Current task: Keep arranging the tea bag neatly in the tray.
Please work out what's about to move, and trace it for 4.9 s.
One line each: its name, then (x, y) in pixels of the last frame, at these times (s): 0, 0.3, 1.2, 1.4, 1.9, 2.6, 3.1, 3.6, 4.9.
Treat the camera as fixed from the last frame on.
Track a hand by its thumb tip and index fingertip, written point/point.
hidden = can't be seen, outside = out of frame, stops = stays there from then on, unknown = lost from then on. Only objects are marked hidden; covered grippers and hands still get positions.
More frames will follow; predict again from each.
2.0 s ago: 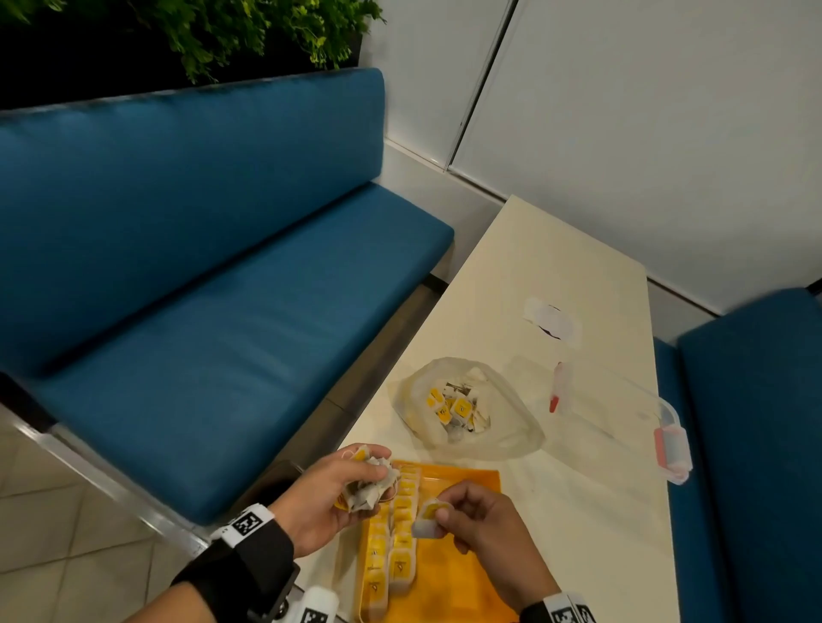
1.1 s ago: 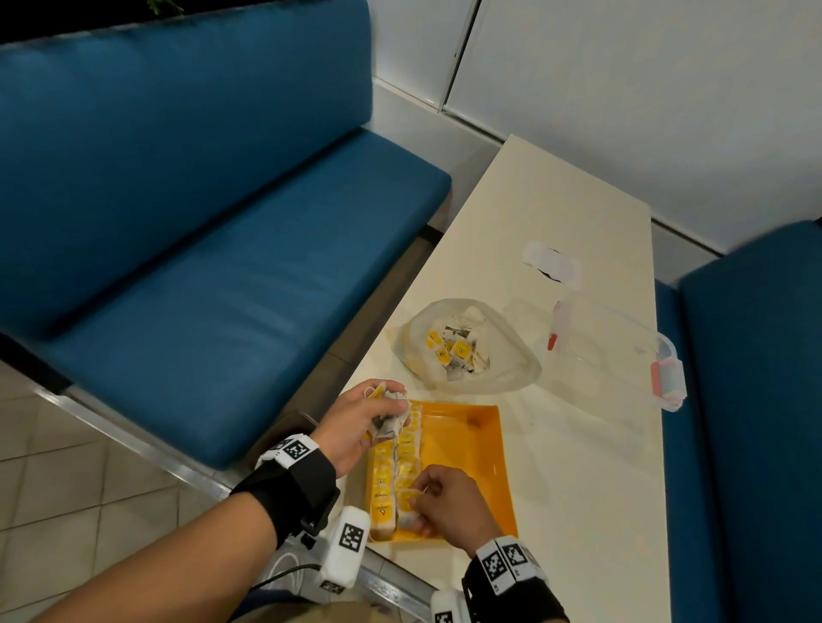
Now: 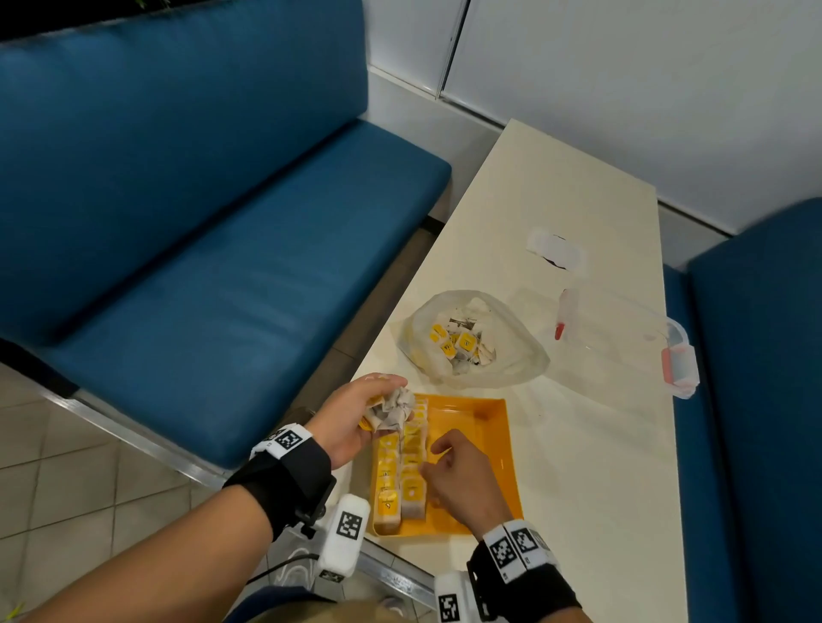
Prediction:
bunch of tea bags: (389, 410) (392, 412) (396, 428) (392, 431) (384, 426) (392, 429) (395, 430) (396, 433) (402, 424)
yellow-tagged tea bag: hidden hidden (401, 377) (410, 364) (429, 431) (416, 504) (412, 508) (409, 506) (415, 501)
left hand: (398, 384)/(410, 384) (387, 371)/(414, 390) (408, 396)/(423, 393) (401, 400)/(418, 395) (391, 395)/(408, 393) (398, 400)/(412, 398) (399, 398)/(413, 400) (400, 398)/(413, 401) (429, 414)/(425, 398)
right hand: (420, 465)/(429, 453) (423, 401)/(422, 397) (411, 378)/(417, 376) (416, 370)/(426, 369) (442, 425)/(449, 425) (423, 501)/(425, 496) (424, 518)/(423, 510) (408, 516)/(415, 506) (424, 431)/(439, 415)

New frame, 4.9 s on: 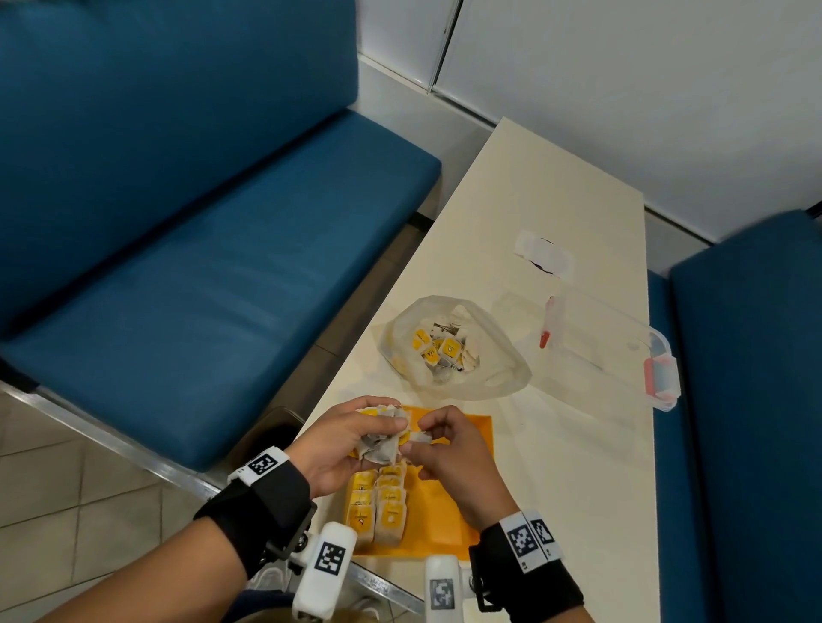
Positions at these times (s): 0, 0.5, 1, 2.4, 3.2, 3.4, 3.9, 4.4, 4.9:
bunch of tea bags: (380, 437) (384, 438) (368, 420) (368, 427) (376, 442) (371, 454) (368, 458) (365, 456) (324, 455)
yellow-tagged tea bag: (416, 439) (416, 448) (422, 449) (387, 533) stops
yellow-tagged tea bag: hidden hidden hidden hidden hidden hidden hidden (387, 410) (418, 464)
left hand: (408, 427)/(405, 408) (408, 438)/(407, 412) (391, 415)/(388, 392) (390, 428)/(386, 405) (361, 373)/(403, 416) (360, 369)/(407, 413) (355, 372)/(406, 422) (394, 428)/(400, 428) (359, 427)/(347, 425)
right hand: (402, 445)/(419, 427) (407, 440)/(422, 432) (423, 446)/(422, 440) (393, 535)/(403, 504) (399, 404)/(396, 402) (373, 436)/(353, 412) (376, 432)/(371, 426) (400, 399)/(402, 397) (434, 445)/(424, 449)

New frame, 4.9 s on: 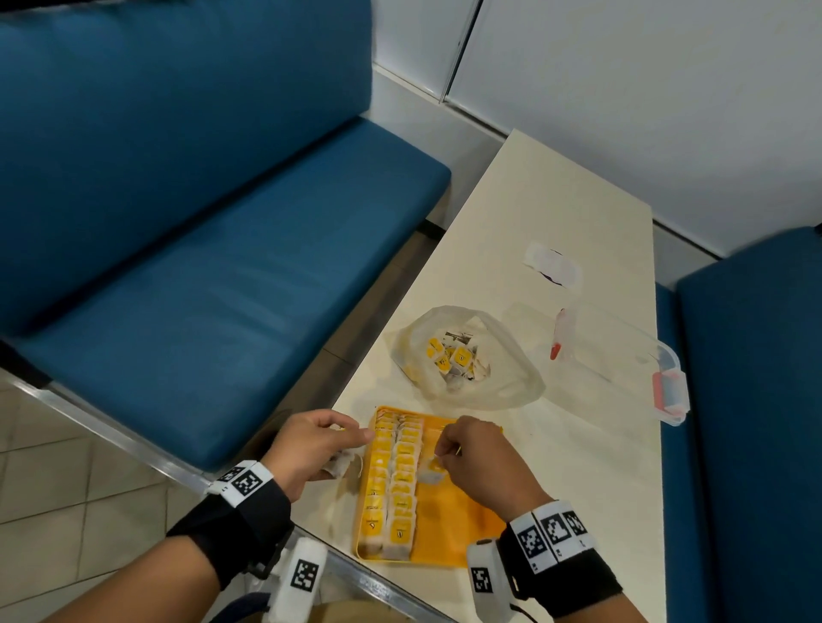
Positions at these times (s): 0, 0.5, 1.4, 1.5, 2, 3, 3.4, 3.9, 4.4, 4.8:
bunch of tea bags: (340, 460) (349, 455) (347, 453) (351, 440) (371, 440) (377, 449) (381, 459) (378, 430) (399, 428) (396, 430)
yellow-tagged tea bag: (432, 471) (428, 441) (424, 433) (425, 431) hidden hidden hidden hidden hidden hidden
yellow-tagged tea bag: hidden hidden hidden hidden hidden (383, 428) (381, 429) (421, 409) (434, 432) (429, 422)
left hand: (375, 433)/(362, 430) (380, 461)/(371, 435) (372, 415)/(371, 427) (359, 395)/(371, 418) (365, 379)/(404, 411) (360, 385)/(403, 413) (362, 389)/(402, 415) (386, 403)/(400, 410) (424, 449)/(421, 420) (422, 431)/(427, 433)
right hand: (448, 453)/(438, 457) (441, 430)/(435, 432) (432, 421)/(439, 424) (427, 424)/(433, 426) (365, 457)/(373, 436) (378, 439)/(387, 420) (396, 403)/(399, 414) (441, 397)/(425, 391) (439, 434)/(425, 429) (430, 430)/(433, 419)

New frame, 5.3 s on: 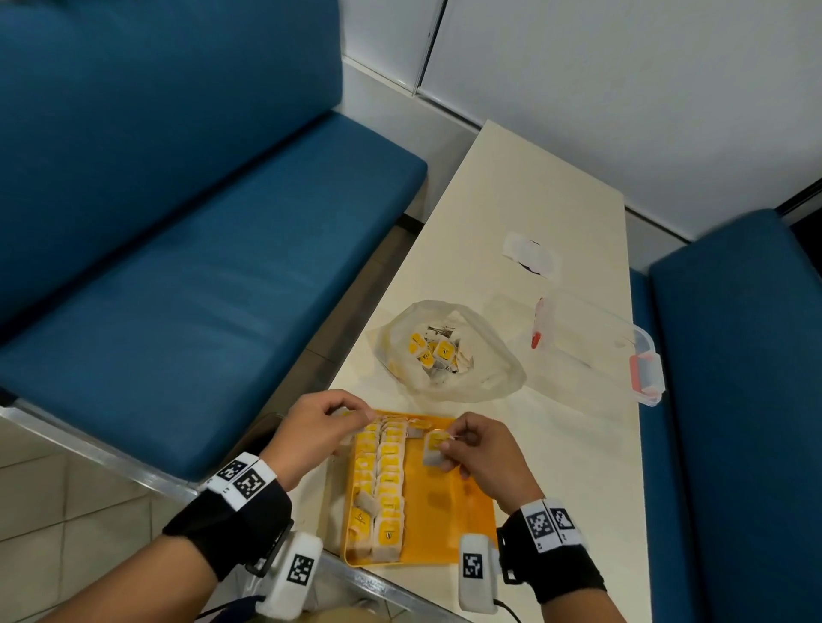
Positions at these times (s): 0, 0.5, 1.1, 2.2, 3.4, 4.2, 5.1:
bunch of tea bags: (357, 431) (337, 434) (336, 436) (325, 424) (379, 441) (365, 434) (368, 438)
yellow-tagged tea bag: (437, 447) (417, 443) (417, 442) (417, 429) (417, 429) (417, 429) hidden
yellow-tagged tea bag: (362, 518) (362, 518) (362, 518) (384, 482) (418, 456) (419, 455) (416, 447)
left hand: (370, 409)/(372, 413) (365, 448)/(353, 431) (366, 447)/(352, 433) (355, 421)/(353, 423) (411, 469)/(404, 450) (382, 423)/(383, 420) (370, 414)/(389, 421)
right hand: (443, 444)/(448, 442) (427, 448)/(429, 440) (425, 437)/(432, 433) (406, 473)/(407, 478) (426, 450)/(430, 449) (429, 459)/(426, 452) (423, 434)/(423, 429)

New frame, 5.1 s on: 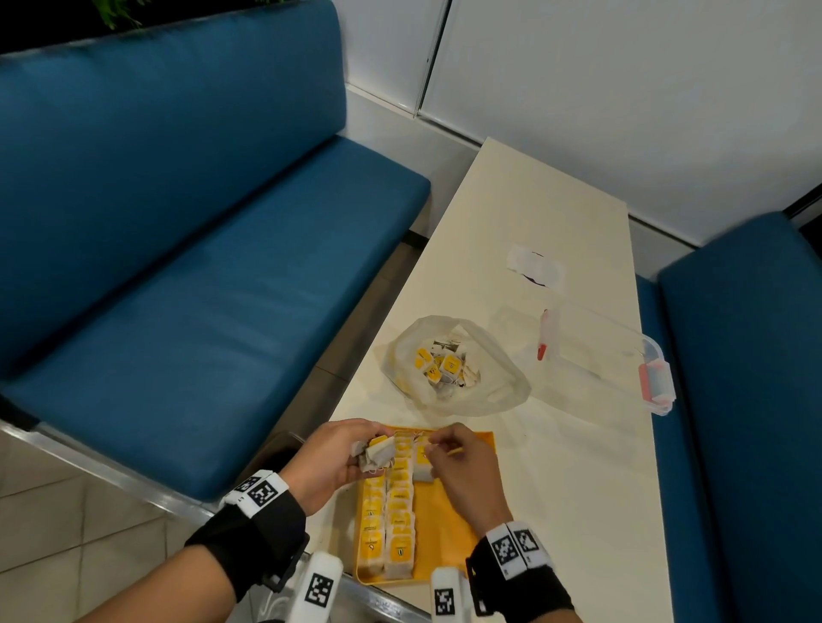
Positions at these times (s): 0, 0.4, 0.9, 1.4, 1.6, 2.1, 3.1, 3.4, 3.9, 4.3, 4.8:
bunch of tea bags: (376, 453) (389, 461) (386, 460) (385, 462) (384, 462) (384, 464) (377, 465) (386, 470) (384, 465) (383, 466) hidden
yellow-tagged tea bag: hidden hidden (407, 465) (424, 451) (423, 452) (437, 486) (421, 468) stops
yellow-tagged tea bag: hidden hidden hidden hidden hidden hidden hidden hidden (404, 462) (414, 452) (439, 489)
left hand: (377, 429)/(397, 436) (393, 439)/(406, 436) (385, 441)/(406, 439) (418, 464)/(422, 465) (417, 462)/(422, 460) (388, 456)/(406, 450) (376, 432)/(399, 435) (378, 457)/(405, 435) (412, 466)/(422, 450) (408, 473)/(409, 469) (376, 486)/(401, 462)
right hand: (430, 448)/(431, 443) (401, 460)/(409, 453) (403, 466)/(402, 452) (427, 446)/(436, 444) (429, 451)/(431, 449) (445, 479)/(448, 478) (427, 465)/(428, 461) (422, 452)/(426, 458) (411, 463)/(414, 462) (427, 450)/(430, 451) (446, 478)/(449, 481)

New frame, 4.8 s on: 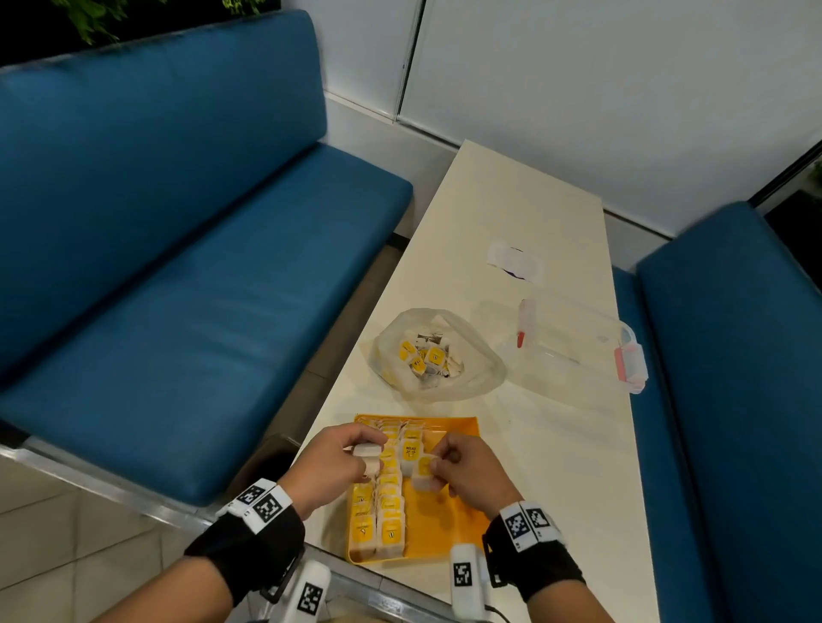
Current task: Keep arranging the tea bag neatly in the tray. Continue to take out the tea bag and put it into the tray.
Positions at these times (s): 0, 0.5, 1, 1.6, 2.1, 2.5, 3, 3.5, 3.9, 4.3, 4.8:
yellow-tagged tea bag: (426, 471) (412, 471) (410, 462) (412, 462) hidden hidden hidden hidden hidden hidden hidden
yellow-tagged tea bag: (369, 457) (368, 454) (371, 455) (395, 426) (421, 460) (412, 480) stops
left hand: (365, 472)/(389, 447) (365, 469)/(384, 437) (365, 449)/(387, 430) (398, 430)/(403, 436) (364, 426)/(358, 406) (359, 439)/(356, 416) (362, 408)/(361, 397) (439, 376)/(463, 364) (453, 371)/(453, 362) (444, 373)/(446, 373) (439, 376)/(441, 368)
right hand: (433, 462)/(436, 463) (418, 465)/(421, 463) (415, 451)/(420, 438) (405, 424)/(409, 422) (432, 448)/(437, 447) (417, 473)/(419, 470) (436, 455)/(445, 450) (488, 359)/(479, 356) (490, 360)/(483, 358) (496, 363)/(488, 357) (498, 359)/(488, 354)

